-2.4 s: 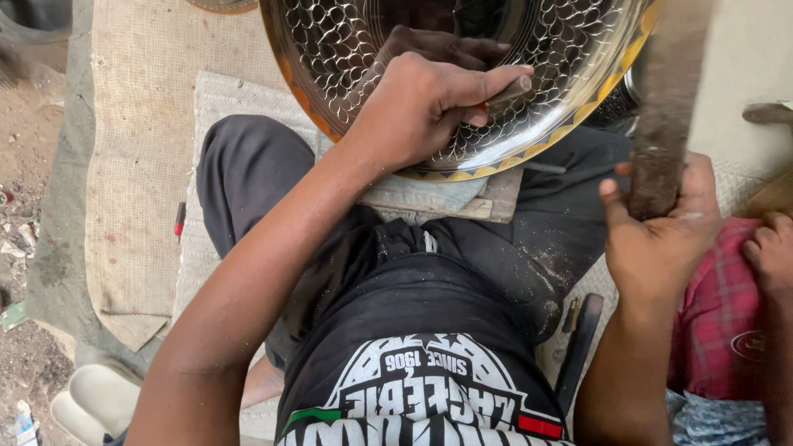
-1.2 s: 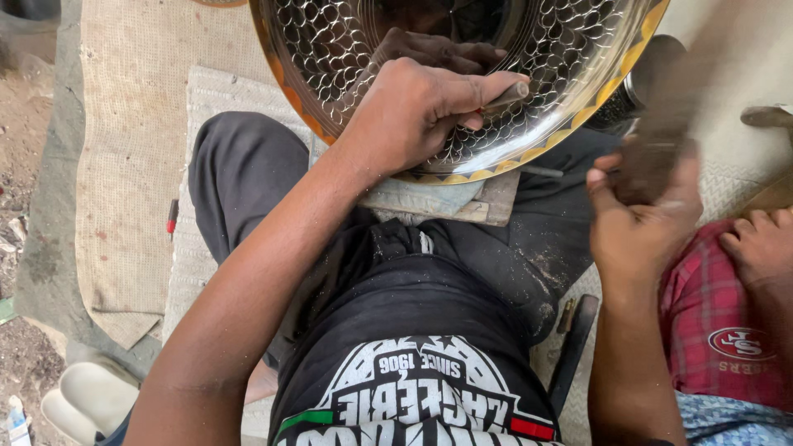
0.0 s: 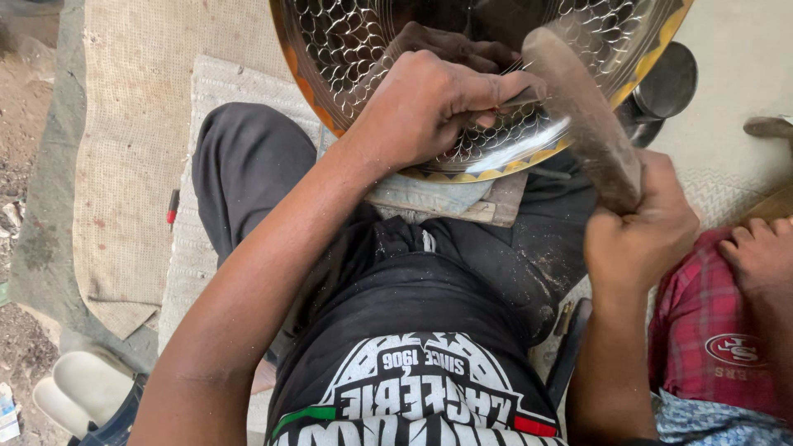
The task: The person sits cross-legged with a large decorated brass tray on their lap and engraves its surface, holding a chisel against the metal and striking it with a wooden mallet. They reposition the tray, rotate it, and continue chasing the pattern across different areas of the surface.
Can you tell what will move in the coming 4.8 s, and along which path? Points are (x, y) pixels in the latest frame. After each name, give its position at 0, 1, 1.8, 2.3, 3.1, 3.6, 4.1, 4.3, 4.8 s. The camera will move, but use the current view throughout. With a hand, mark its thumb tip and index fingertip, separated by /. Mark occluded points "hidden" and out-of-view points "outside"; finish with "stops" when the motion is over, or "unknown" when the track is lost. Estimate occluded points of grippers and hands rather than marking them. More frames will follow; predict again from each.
wooden mallet stick: (589, 124) (717, 110) (586, 114) (702, 107) (696, 113) (590, 118) (587, 112) (702, 125) (632, 205)
steel chisel with red band: (514, 102) (504, 73) (502, 102) (502, 103) (506, 104) (507, 100) (504, 98) (383, 35) (159, 202)
left hand: (496, 117)/(538, 79) (492, 110)/(523, 41) (485, 119)/(522, 73) (477, 120)/(522, 78) (480, 122)/(520, 83) (484, 123)/(518, 78) (491, 109)/(529, 58) (390, 86)/(371, 17) (169, 192)/(158, 186)
right hand: (608, 188)/(626, 159) (607, 181)/(661, 159) (614, 167)/(637, 132) (613, 173)/(648, 135) (597, 181)/(634, 147) (602, 177)/(631, 147) (614, 187)/(641, 146) (631, 210)/(665, 178) (576, 244)/(595, 223)

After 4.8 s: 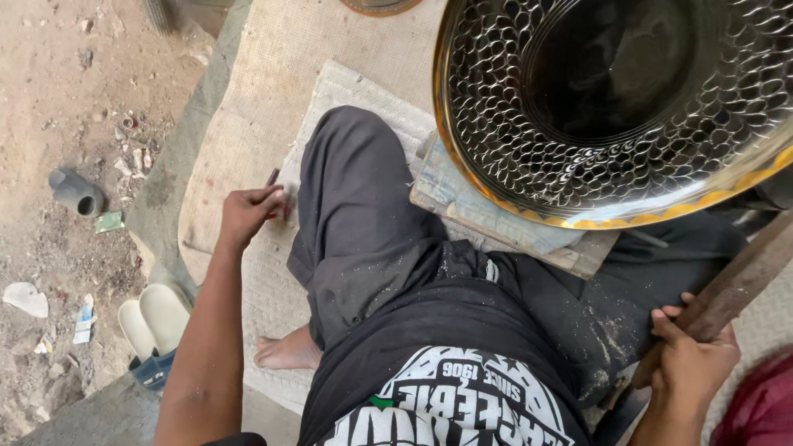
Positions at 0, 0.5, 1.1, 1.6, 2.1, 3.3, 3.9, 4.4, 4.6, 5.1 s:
wooden mallet stick: (731, 291) (712, 283) (768, 287) (690, 310) (762, 314) outside (779, 246) (710, 232) (720, 239) (677, 232)
steel chisel with red band: (275, 188) (296, 222) hidden hidden hidden hidden hidden hidden hidden hidden
steel chisel with red band: (287, 211) (289, 188) (464, 139) (635, 134) (653, 194) (641, 190) (637, 191) (640, 194) (640, 195) (629, 194)
left hand: (286, 182)/(277, 175) (291, 178)/(281, 173) (406, 137)/(402, 83) (590, 160)/(609, 96) (596, 198)/(665, 155) (588, 194)/(651, 167) (581, 190)/(640, 169) (579, 185)/(637, 170) (578, 186)/(637, 172) (587, 191)/(644, 170)
right hand: (655, 317)/(681, 300) (652, 310)/(685, 294) (690, 304)/(726, 290) (617, 326)/(640, 305) (620, 333)/(672, 308) (699, 281)/(744, 267) (678, 282)/(726, 269) (676, 295)/(716, 284) (675, 294)/(713, 281) (684, 301)/(715, 279)

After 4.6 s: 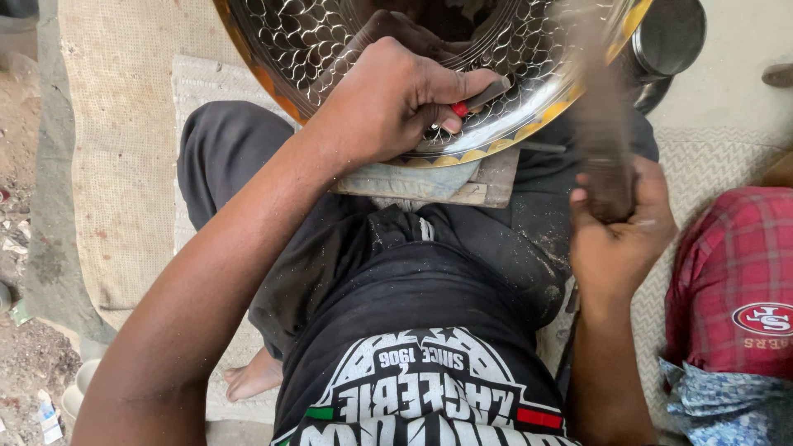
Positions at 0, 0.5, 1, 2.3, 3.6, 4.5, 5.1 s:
wooden mallet stick: (601, 121) (558, 127) (693, 175) (712, 90) (613, 75) (635, 55) (614, 89)
steel chisel with red band: (480, 98) (478, 99) (485, 90) (505, 57) (489, 83) (484, 75) (470, 55)
left hand: (445, 109)/(492, 74) (455, 111)/(497, 70) (465, 113)/(501, 60) (500, 93)/(532, 15) (490, 107)/(507, 46) (471, 91)/(507, 44) (458, 82)/(498, 19)
right hand: (578, 190)/(604, 166) (584, 195)/(601, 163) (605, 172)/(666, 138) (602, 149)/(682, 112) (695, 117)/(699, 67) (695, 146)/(701, 92) (672, 146)/(677, 108)

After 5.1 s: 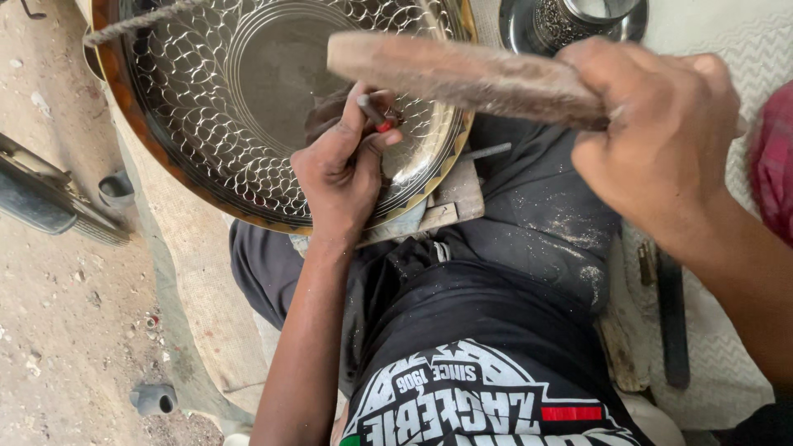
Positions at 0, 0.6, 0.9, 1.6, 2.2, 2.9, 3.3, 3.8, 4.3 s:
wooden mallet stick: (508, 84) (487, 67) (479, 60) (508, 90) (502, 93) (618, 52) (635, 37) (453, 12) (454, 2)
steel chisel with red band: (375, 114) (385, 120) (384, 119) (389, 127) (388, 128) (318, 99) (353, 94) (359, 97) (360, 97)
left hand: (382, 134)/(376, 83) (383, 136)/(384, 97) (381, 136)/(382, 98) (383, 134)/(380, 91) (375, 135)/(385, 92) (349, 121)/(299, 55) (363, 119)/(336, 33) (358, 124)/(347, 58) (359, 123)/(349, 59)
right hand: (590, 107)/(569, 77) (578, 89)/(555, 52) (589, 83)/(561, 40) (576, 90)/(541, 62) (566, 93)/(541, 69) (555, 162)/(592, 129) (551, 165)/(593, 116) (557, 32)/outside (547, 58)/outside

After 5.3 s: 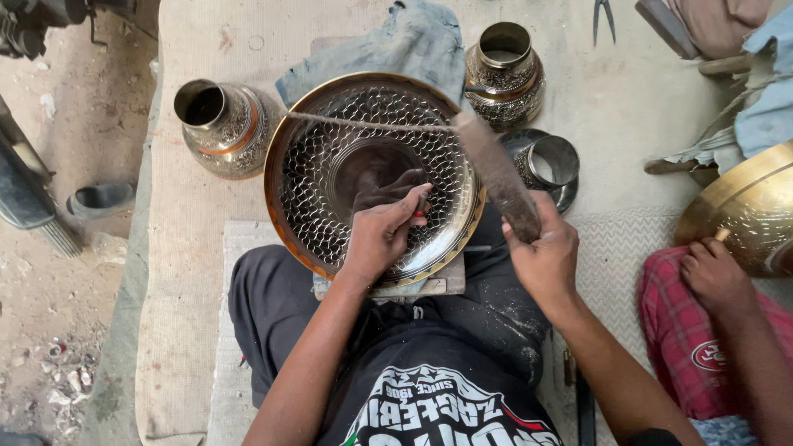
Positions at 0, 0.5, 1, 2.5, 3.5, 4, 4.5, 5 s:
wooden mallet stick: (498, 180) (487, 205) (496, 187) (487, 208) (492, 212) (492, 191) (487, 181) (487, 211)
right hand: (511, 227)/(516, 196) (517, 228)/(516, 194) (547, 221)/(533, 186) (530, 238)/(522, 205) (532, 237)/(527, 208) (543, 231)/(530, 196) (527, 214)/(514, 181) (524, 227)/(513, 198)

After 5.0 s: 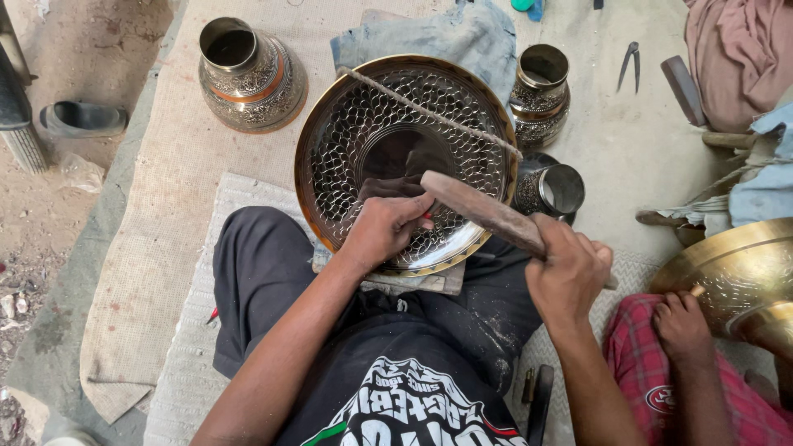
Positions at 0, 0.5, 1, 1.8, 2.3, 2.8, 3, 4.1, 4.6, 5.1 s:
wooden mallet stick: (506, 223) (525, 210) (502, 224) (509, 211) (524, 193) (495, 225) (492, 228) (517, 218) (505, 217) (517, 119)
steel chisel with red band: (429, 212) (433, 209) (433, 209) (425, 211) (425, 210) (423, 214) (422, 216) (426, 212) (405, 197) (409, 194)
left hand: (431, 224)/(441, 190) (421, 224)/(442, 191) (418, 223)/(442, 192) (416, 224)/(436, 193) (421, 223)/(433, 194) (411, 224)/(433, 194) (414, 224)/(434, 196) (416, 225)/(437, 196) (407, 207)/(413, 175) (426, 211)/(410, 170)
right hand: (537, 247)/(535, 216) (531, 254)/(538, 222) (532, 263)/(536, 224) (552, 261)/(548, 224) (527, 243)/(531, 214) (523, 250)/(527, 222) (525, 255)/(527, 226) (521, 262)/(527, 230) (487, 255)/(507, 241) (499, 168)/(510, 165)

